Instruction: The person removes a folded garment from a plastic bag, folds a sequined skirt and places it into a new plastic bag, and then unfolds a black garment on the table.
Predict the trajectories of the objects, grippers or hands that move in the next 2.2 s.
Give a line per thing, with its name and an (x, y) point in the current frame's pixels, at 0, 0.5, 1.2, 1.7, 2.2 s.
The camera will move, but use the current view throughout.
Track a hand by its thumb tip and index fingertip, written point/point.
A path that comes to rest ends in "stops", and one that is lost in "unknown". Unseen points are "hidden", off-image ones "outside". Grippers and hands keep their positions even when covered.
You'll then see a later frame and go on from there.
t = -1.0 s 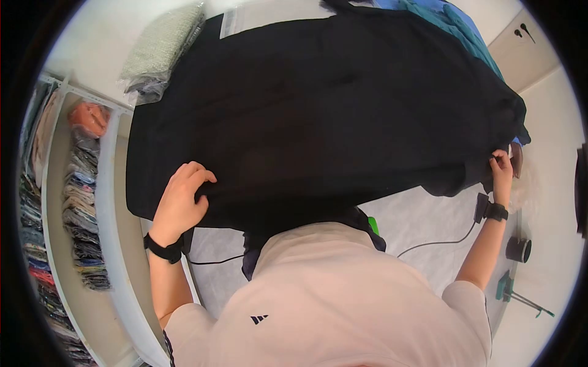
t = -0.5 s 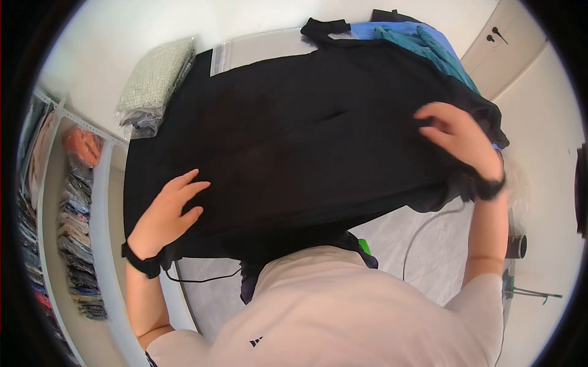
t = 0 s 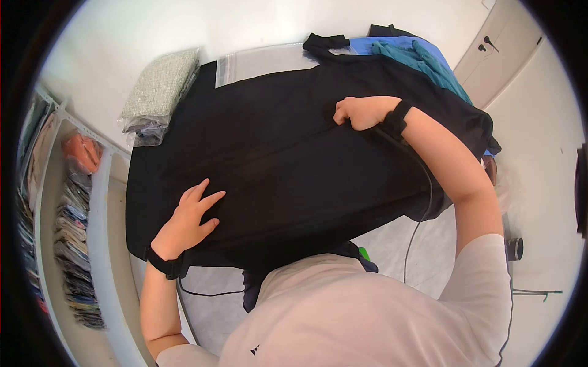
black garment: (317, 158) (301, 155) (301, 155) (298, 145) (289, 143)
right hand: (358, 123)/(344, 128) (344, 133)/(325, 117) (388, 53)/(387, 48) (356, 55)/(351, 49) (374, 41)/(375, 38)

